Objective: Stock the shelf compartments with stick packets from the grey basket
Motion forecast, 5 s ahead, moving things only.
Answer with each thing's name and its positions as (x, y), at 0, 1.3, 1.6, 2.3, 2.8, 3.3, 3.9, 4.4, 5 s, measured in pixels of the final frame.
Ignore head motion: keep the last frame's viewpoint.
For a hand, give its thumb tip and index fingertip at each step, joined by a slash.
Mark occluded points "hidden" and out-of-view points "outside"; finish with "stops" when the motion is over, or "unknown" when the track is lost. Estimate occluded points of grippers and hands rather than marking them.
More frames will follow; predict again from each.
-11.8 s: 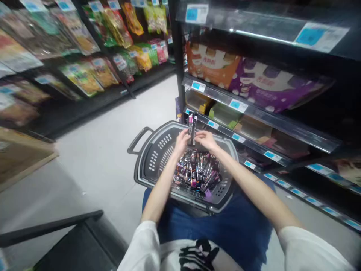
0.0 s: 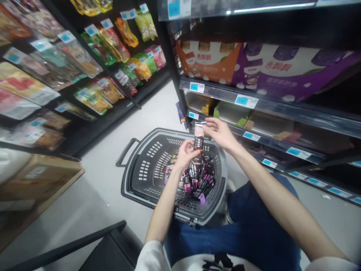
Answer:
black and pale pink stick packet: (199, 138) (183, 141) (181, 143) (180, 144) (181, 143) (184, 140) (201, 135) (199, 136) (206, 136)
left hand: (201, 151)/(193, 145) (178, 142)/(176, 140) (176, 144)/(173, 141) (175, 143)/(173, 139) (182, 142)/(181, 140) (184, 143)/(184, 140) (185, 141)/(182, 137) (181, 140)/(180, 137) (186, 148)/(189, 147)
right hand: (203, 126)/(204, 120) (186, 150)/(183, 155) (183, 152)/(183, 156) (182, 152)/(183, 157) (179, 153)/(187, 151) (183, 146)/(188, 146) (199, 136)/(201, 140) (197, 140)/(198, 141) (196, 138)/(196, 139)

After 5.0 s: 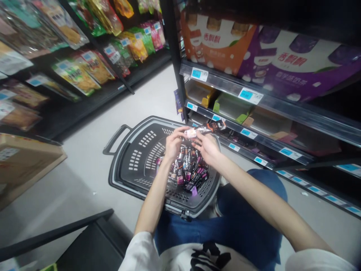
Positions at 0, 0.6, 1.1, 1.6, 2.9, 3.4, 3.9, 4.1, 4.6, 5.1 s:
black and pale pink stick packet: (205, 129) (190, 139) (212, 123) hidden hidden hidden hidden hidden hidden hidden
left hand: (183, 139)/(186, 139) (185, 135)/(181, 130) (176, 126)/(183, 127) (183, 132)/(188, 133) (186, 135)/(191, 135) (186, 135)/(189, 136) (181, 144)/(183, 144) (185, 154)/(187, 153) (194, 169)/(199, 162) (192, 154)/(192, 153)
right hand: (195, 130)/(195, 131) (191, 146)/(186, 136) (216, 130)/(213, 125) (231, 143)/(225, 139) unknown

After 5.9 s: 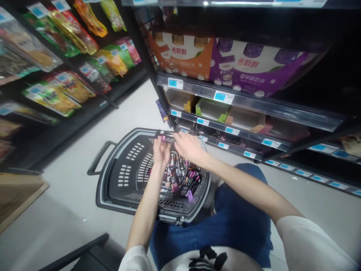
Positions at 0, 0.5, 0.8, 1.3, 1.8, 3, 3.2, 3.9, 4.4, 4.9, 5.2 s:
black and magenta stick packet: (169, 139) (169, 131) (179, 129) (180, 127) (182, 125) (177, 138) (174, 133) (182, 132) (176, 134) stops
left hand: (160, 136)/(161, 138) (173, 142)/(170, 139) (176, 144)/(171, 133) (179, 146)/(173, 136) (177, 144)/(171, 137) (173, 142)/(180, 146) (178, 142)/(183, 143) (164, 137)/(165, 141) (160, 139)/(161, 142) (159, 137)/(161, 140) (156, 136)/(158, 141)
right hand: (177, 143)/(175, 138) (172, 138)/(171, 141) (178, 130)/(175, 130) (179, 128)/(177, 128) (182, 128)/(179, 128) (173, 144)/(178, 137) (175, 137)/(181, 133) (175, 141)/(179, 138) (173, 139)/(179, 141) (171, 142)/(177, 143) (170, 139)/(174, 143)

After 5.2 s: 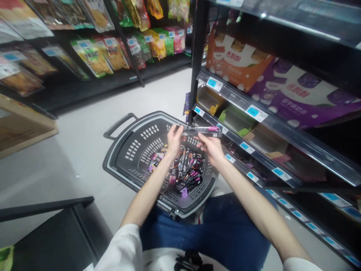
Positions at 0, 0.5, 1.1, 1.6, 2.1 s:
black and magenta stick packet: (202, 131) (200, 132) (202, 133) (194, 136) (200, 142)
left hand: (184, 125)/(181, 131) (184, 125)/(183, 125) (190, 133)/(182, 124) (192, 136)/(187, 127) (195, 142)/(196, 133)
right hand: (196, 133)/(196, 138) (196, 135)/(195, 136) (197, 138)/(195, 140) (199, 143)/(197, 132) (207, 144)/(203, 137)

